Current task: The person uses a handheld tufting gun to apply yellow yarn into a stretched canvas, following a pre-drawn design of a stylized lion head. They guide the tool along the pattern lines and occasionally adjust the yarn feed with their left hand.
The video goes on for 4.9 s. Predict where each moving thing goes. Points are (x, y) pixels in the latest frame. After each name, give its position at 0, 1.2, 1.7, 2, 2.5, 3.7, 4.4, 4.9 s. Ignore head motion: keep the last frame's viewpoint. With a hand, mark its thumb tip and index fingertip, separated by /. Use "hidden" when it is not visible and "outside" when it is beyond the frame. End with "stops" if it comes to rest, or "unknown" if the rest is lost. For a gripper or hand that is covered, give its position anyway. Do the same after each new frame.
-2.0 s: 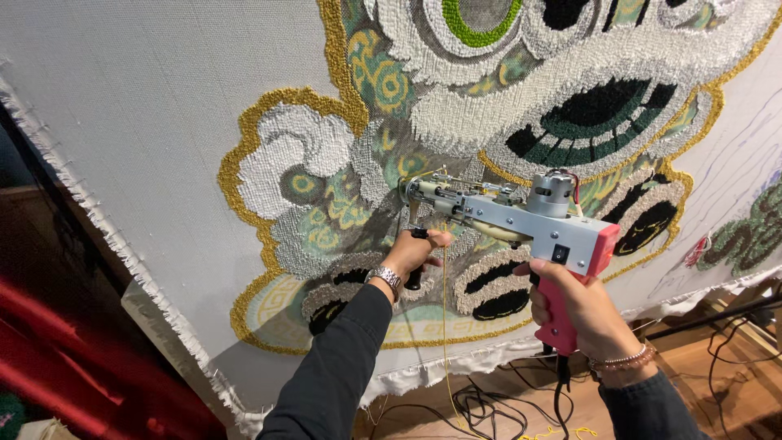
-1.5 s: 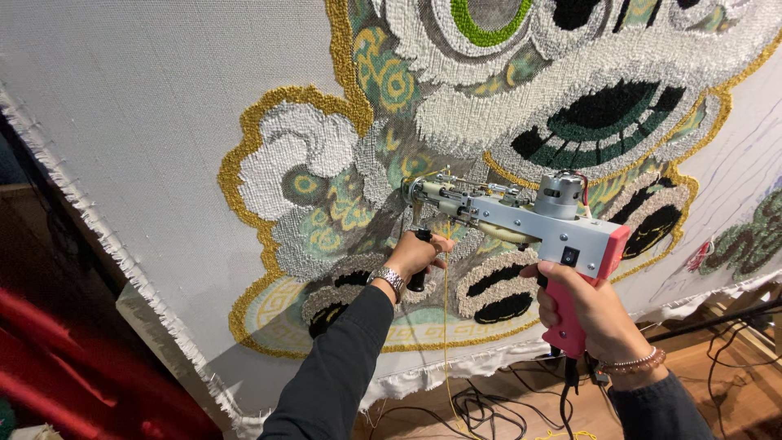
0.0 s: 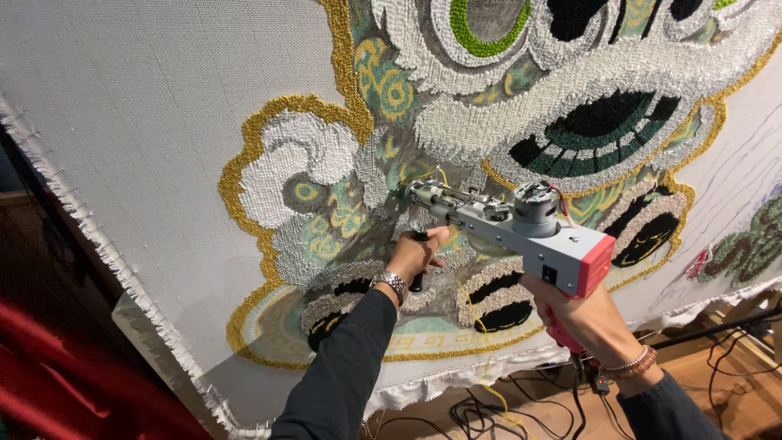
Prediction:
pink and silver tufting gun: (523, 238) (578, 256) (593, 255) (591, 247) (593, 246) (583, 252) (574, 254) (577, 258)
left hand: (445, 235)/(447, 231) (483, 255)/(483, 257) (448, 232)/(427, 221) (404, 196)/(385, 184) (404, 194)/(385, 184) (402, 204)/(401, 198) (404, 200)/(402, 200) (471, 267)/(458, 241)
right hand: (529, 280)/(541, 300) (613, 301)/(575, 290) (637, 310)/(586, 298) (633, 303)/(583, 293) (633, 303)/(583, 294) (626, 308)/(575, 301) (618, 311)/(566, 303) (623, 314)/(569, 308)

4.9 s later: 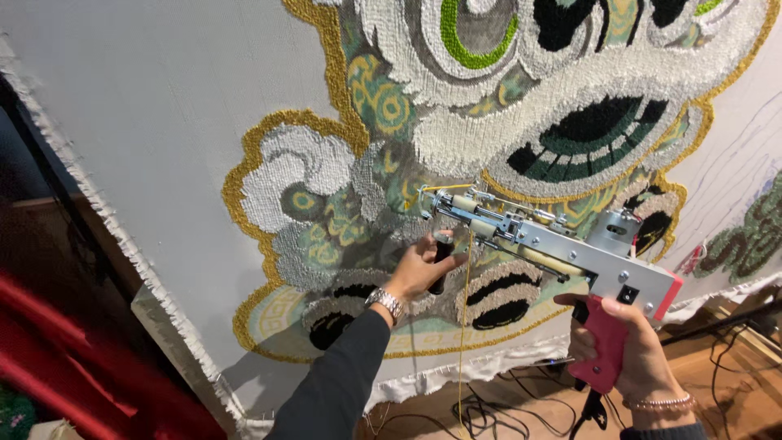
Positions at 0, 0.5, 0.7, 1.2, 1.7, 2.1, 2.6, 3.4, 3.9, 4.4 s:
pink and silver tufting gun: (565, 251) (561, 239) (564, 238) (563, 237) (554, 232) (551, 230) (569, 234) (559, 230) (553, 225) (531, 215)
left hand: (464, 261)/(452, 237) (468, 261)/(467, 264) (470, 267)/(464, 270) (466, 270)/(456, 274) (467, 265)/(456, 268) (461, 262)/(455, 264) (473, 260)/(470, 254) (470, 255)/(463, 256) (464, 250)/(459, 250) (448, 232)/(439, 241)
right hand: (608, 301)/(558, 299) (609, 284)/(557, 288) (612, 282)/(562, 288) (609, 284)/(561, 289) (598, 279)/(554, 283) (594, 275)/(547, 280) (619, 279)/(569, 285) (610, 271)/(569, 273) (599, 266)/(552, 275) (561, 259)/(528, 263)

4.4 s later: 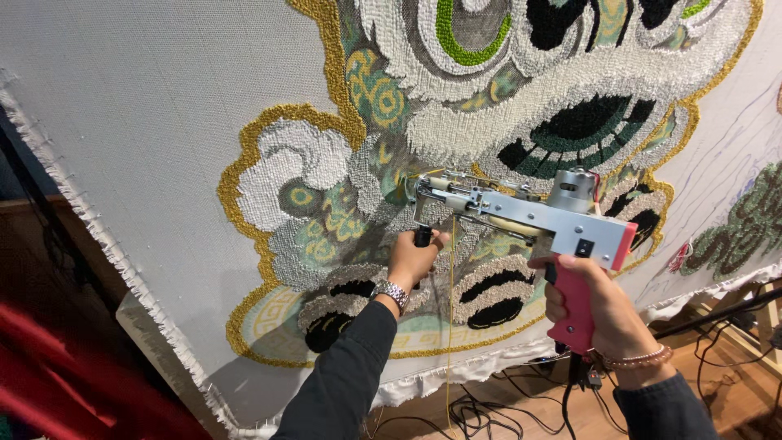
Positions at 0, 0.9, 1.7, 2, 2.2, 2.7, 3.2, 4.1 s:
pink and silver tufting gun: (533, 218) (524, 211) (544, 216) (578, 228) (587, 231) (568, 232) (561, 228) (527, 218)
left hand: (449, 235)/(439, 244) (437, 219)/(428, 236) (467, 228)/(461, 216) (479, 235)/(482, 239) (484, 241)/(485, 245) (473, 248)/(480, 253) (469, 246)/(473, 255) (454, 227)/(453, 228)
right hand: (564, 261)/(531, 265) (542, 252)/(530, 266) (580, 262)/(543, 264) (619, 273)/(576, 272) (634, 279)/(585, 277) (614, 278)/(570, 282) (606, 275)/(562, 278) (549, 261)/(526, 263)

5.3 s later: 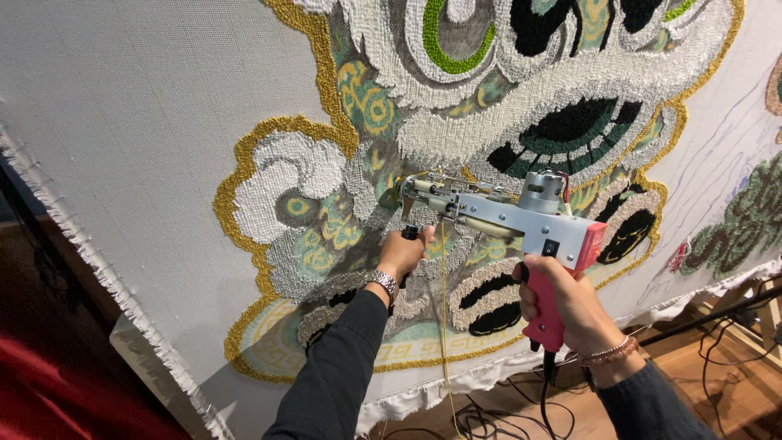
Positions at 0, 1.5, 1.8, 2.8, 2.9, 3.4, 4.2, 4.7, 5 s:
pink and silver tufting gun: (513, 219) (545, 229) (569, 238) (549, 240) (549, 239) (557, 239) (546, 238) (515, 226) (514, 226)
left hand: (434, 228)/(431, 246) (462, 238)/(467, 236) (474, 251)/(472, 260) (460, 259)/(462, 266) (460, 259)/(462, 266) (467, 256)/(463, 267) (461, 256)/(458, 265) (439, 238)/(437, 244) (433, 234)/(432, 241)
right hand: (531, 260)/(519, 276) (580, 275)/(544, 282) (614, 286)/(569, 287) (592, 284)/(550, 288) (594, 284)/(550, 288) (602, 283)/(557, 287) (589, 282)/(547, 287) (537, 269)/(515, 274) (528, 267)/(516, 281)

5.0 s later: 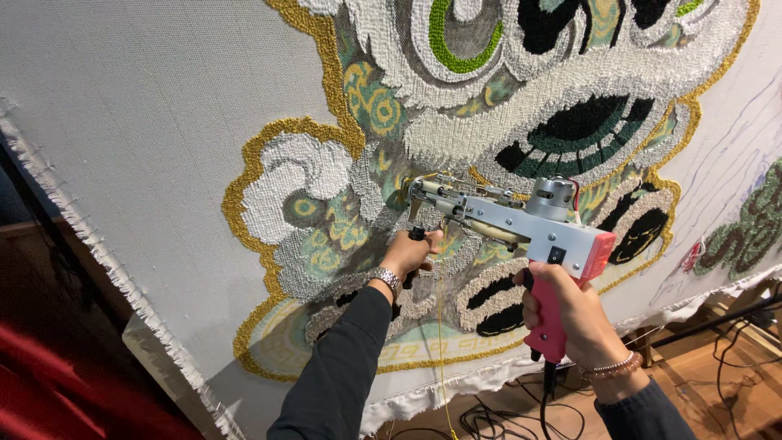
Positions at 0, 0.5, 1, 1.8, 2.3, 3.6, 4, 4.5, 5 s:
pink and silver tufting gun: (520, 225) (521, 223) (523, 225) (577, 236) (559, 244) (553, 236) (532, 231) (514, 230) (518, 228)
left hand: (439, 233)/(438, 240) (439, 228)/(437, 237) (441, 225)/(440, 235) (482, 241)/(483, 244) (470, 252)/(479, 252) (472, 254)/(470, 255) (457, 240)/(456, 243) (437, 230)/(430, 250) (440, 227)/(431, 250)
right hand: (535, 267)/(522, 281) (538, 264)/(526, 279) (543, 268)/(529, 282) (626, 284)/(581, 289) (610, 289)/(569, 298) (601, 283)/(561, 292) (556, 277)/(533, 286) (525, 272)/(515, 285) (531, 271)/(523, 285)

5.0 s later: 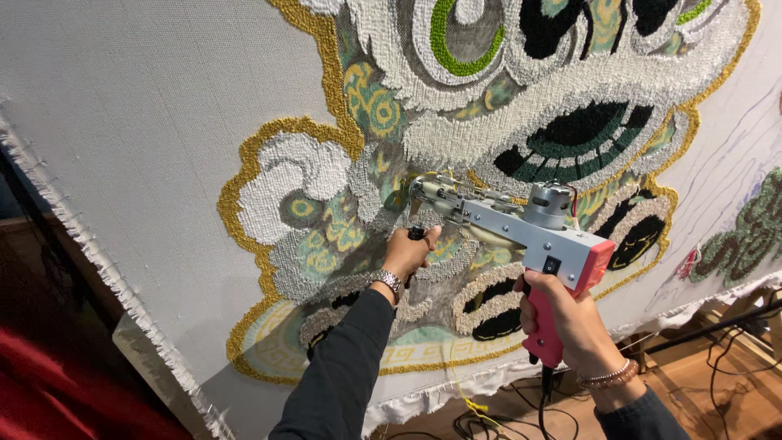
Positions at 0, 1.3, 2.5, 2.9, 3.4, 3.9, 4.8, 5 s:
pink and silver tufting gun: (518, 231) (587, 251) (607, 258) (602, 257) (573, 270) (560, 281) (555, 284) (553, 283)
left hand: (439, 228)/(430, 252) (495, 253)/(492, 254) (400, 188)/(397, 179) (399, 189)/(396, 179) (421, 229)/(407, 204) (472, 273)/(469, 266) (464, 275)/(463, 279) (461, 282)/(458, 290)
right hand: (531, 274)/(522, 288) (644, 308)/(589, 305) (650, 322)/(595, 315) (646, 326)/(588, 318) (620, 330)/(566, 326) (609, 341)/(571, 341) (599, 343)/(550, 343) (601, 341)/(549, 342)

